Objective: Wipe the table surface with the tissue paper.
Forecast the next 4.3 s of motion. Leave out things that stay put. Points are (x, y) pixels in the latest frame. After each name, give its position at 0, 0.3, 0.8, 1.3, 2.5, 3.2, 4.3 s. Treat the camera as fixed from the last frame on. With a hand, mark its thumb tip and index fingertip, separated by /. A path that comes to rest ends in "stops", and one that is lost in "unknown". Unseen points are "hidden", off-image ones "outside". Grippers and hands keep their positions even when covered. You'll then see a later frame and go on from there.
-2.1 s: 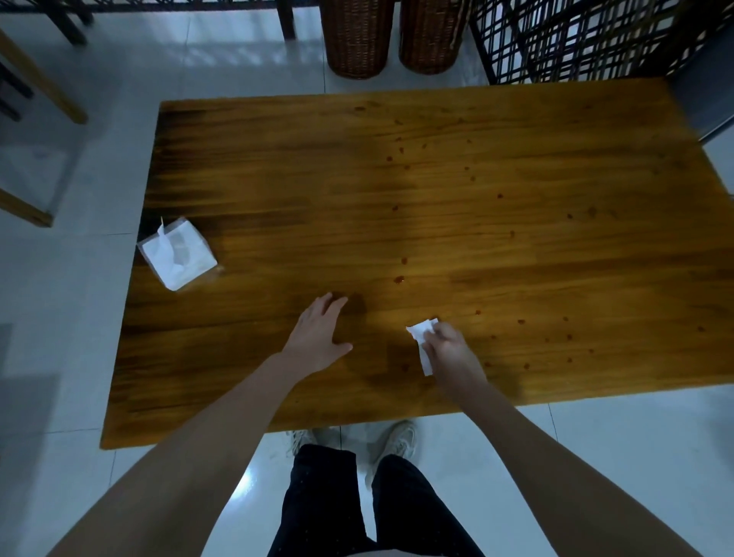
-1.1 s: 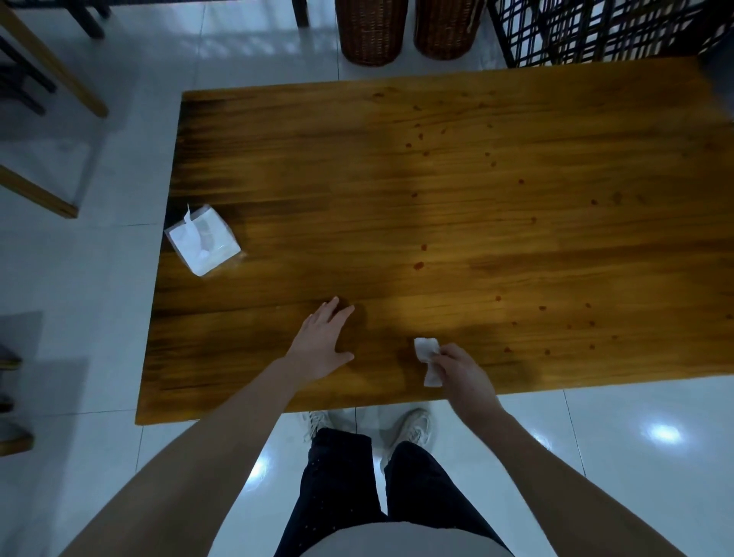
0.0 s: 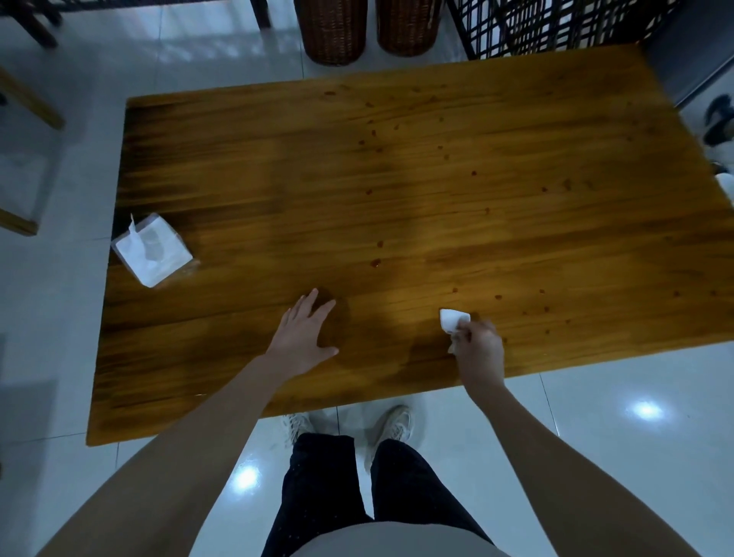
crumpled white tissue: (454, 325) (445, 325) (496, 313) (418, 311) (356, 257) (356, 241) (372, 213)
left hand: (337, 346)/(332, 294) (344, 342)/(335, 290) (361, 331)/(352, 280) (339, 313)/(328, 264) (302, 273)/(292, 227) (306, 228)/(300, 183) (306, 222)/(297, 178)
right hand: (467, 332)/(459, 331) (451, 331)/(443, 336) (506, 321)/(496, 323) (428, 318)/(421, 309) (362, 264)/(360, 254) (362, 252)/(354, 244) (385, 233)/(378, 225)

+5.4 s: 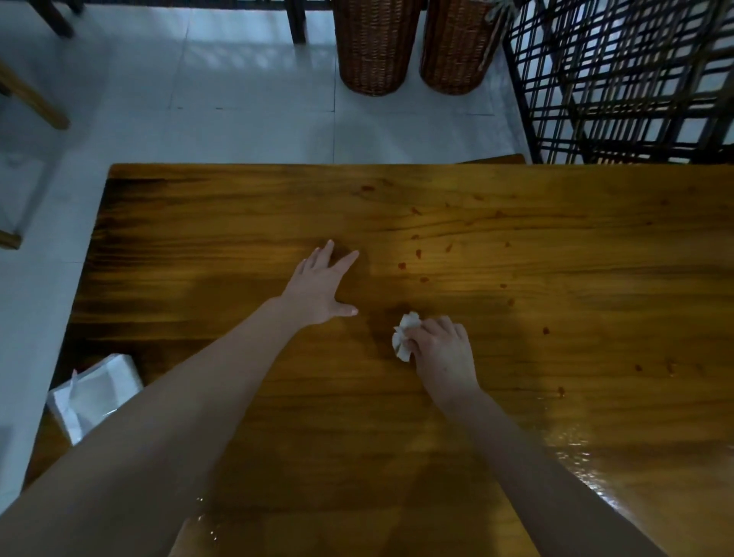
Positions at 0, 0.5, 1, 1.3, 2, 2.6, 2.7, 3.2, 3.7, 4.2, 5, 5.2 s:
crumpled white tissue: (405, 335) (425, 271) (411, 232) (410, 262) (376, 200) (383, 231) (378, 224) (352, 208) (394, 189) (389, 276) (398, 283) (442, 239)
left hand: (357, 310)/(355, 245) (345, 292)/(348, 227) (339, 291)/(346, 229) (340, 292)/(345, 230) (318, 288)/(332, 226) stops
right hand: (414, 352)/(408, 343) (435, 273)/(429, 280) (426, 232)/(417, 242) (417, 264)/(411, 269) (387, 196)/(378, 202) (392, 233)/(387, 239) (388, 225)/(383, 232) (361, 203)/(357, 211) (406, 184)/(398, 185) (395, 281)/(391, 281) (406, 292)/(398, 287) (450, 244)/(442, 240)

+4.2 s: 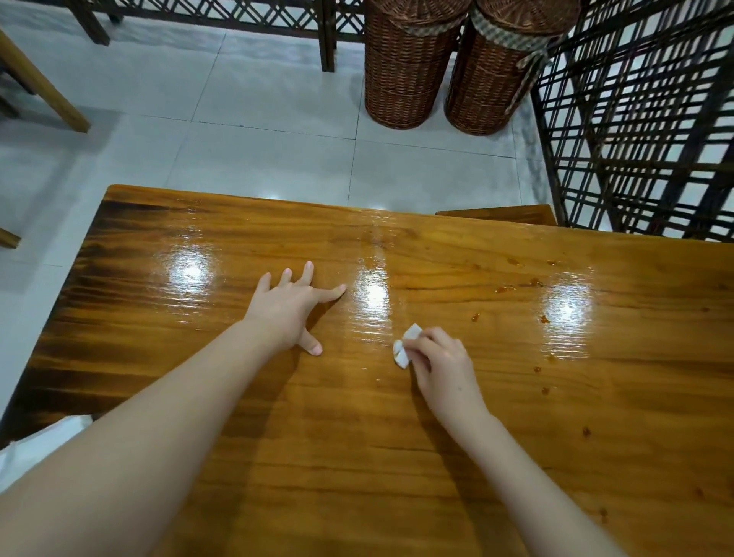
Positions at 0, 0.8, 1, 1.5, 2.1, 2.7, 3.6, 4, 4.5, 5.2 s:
crumpled white tissue: (405, 346) (415, 355) (469, 307) (453, 329) (452, 270) (503, 262) (516, 367) (557, 382) (528, 369) (539, 306)
left hand: (320, 350)/(343, 280) (318, 350)/(343, 280) (318, 350)/(343, 280) (318, 353)/(343, 280) (317, 351)/(342, 281) (317, 351)/(343, 282) (393, 417)/(412, 353) (443, 468)/(464, 400) (481, 438)/(488, 375) (478, 375)/(465, 319)
right hand: (412, 353)/(406, 353) (422, 367)/(414, 360) (477, 314)/(469, 307) (461, 339)/(451, 332) (469, 284)/(453, 279) (521, 266)/(508, 261) (527, 378)/(515, 364) (570, 393)/(559, 380) (540, 375)/(526, 370) (551, 308)/(536, 303)

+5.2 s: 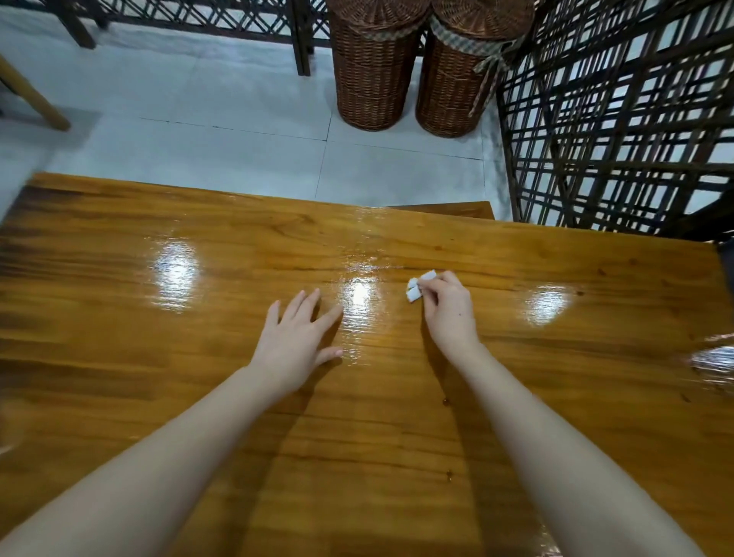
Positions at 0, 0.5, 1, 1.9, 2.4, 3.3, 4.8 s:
crumpled white tissue: (419, 286) (427, 251) (421, 345) (421, 464) (383, 456) (374, 553) outside
left hand: (345, 345)/(341, 296) (322, 352)/(317, 304) (326, 398)/(322, 344) (305, 512)/(310, 439) (284, 532)/(288, 456) outside/(283, 490) outside
right hand: (427, 288)/(418, 284) (439, 253)/(428, 256) (432, 350)/(419, 348) (432, 474)/(417, 469) (397, 467)/(383, 467) outside/(369, 547) outside

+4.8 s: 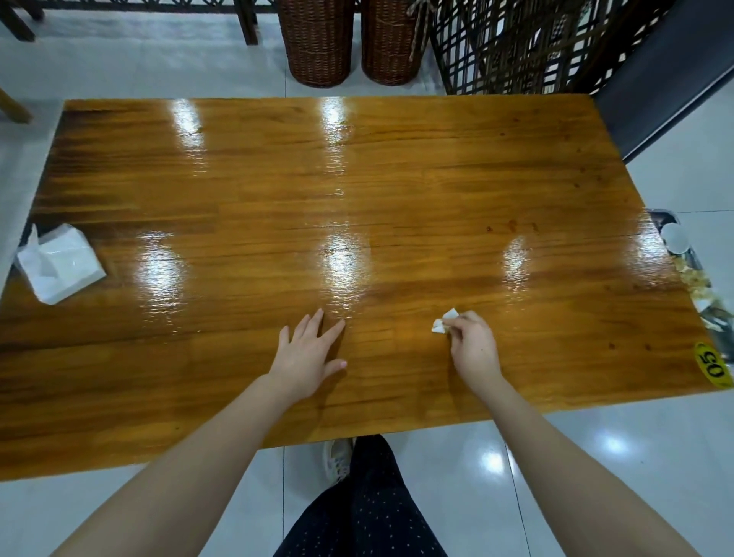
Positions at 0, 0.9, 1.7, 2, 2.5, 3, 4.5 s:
crumpled white tissue: (444, 323) (478, 364) (479, 351) (474, 335) (473, 384) (489, 356) (514, 218)
left hand: (345, 357)/(342, 314) (366, 376)/(360, 334) (393, 390)/(377, 348) (399, 394)/(381, 352) (430, 388)/(407, 348) (439, 361)/(417, 321) (453, 243)/(443, 212)
right hand: (456, 327)/(443, 322) (477, 367)/(475, 358) (482, 354)/(476, 349) (480, 334)/(472, 328) (483, 383)/(474, 382) (498, 356)/(491, 355) (522, 217)/(515, 214)

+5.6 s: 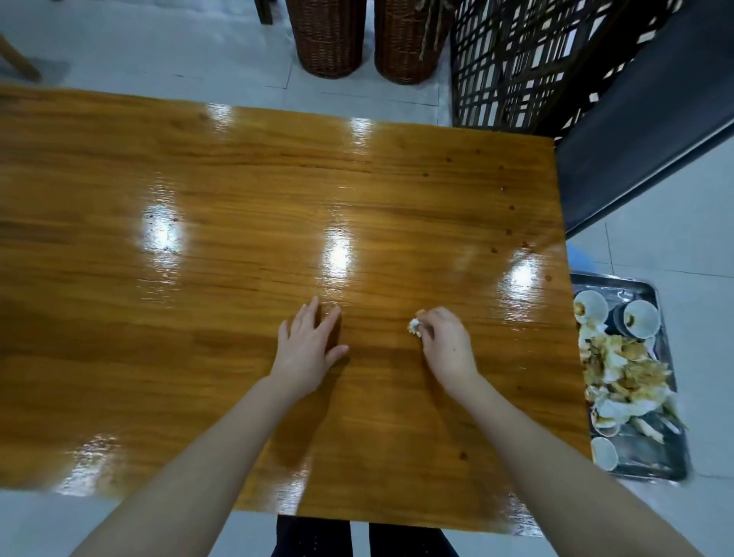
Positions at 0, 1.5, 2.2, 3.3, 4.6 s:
crumpled white tissue: (415, 325) (457, 478) (470, 498) (528, 408) (492, 380)
left hand: (345, 341)/(336, 300) (379, 442)/(368, 391) (382, 494)/(372, 435) (418, 456)/(408, 403) (450, 375)/(434, 329)
right hand: (425, 325)/(418, 318) (461, 483)/(457, 477) (474, 508)/(469, 500) (541, 408)/(533, 399) (499, 377)/(490, 371)

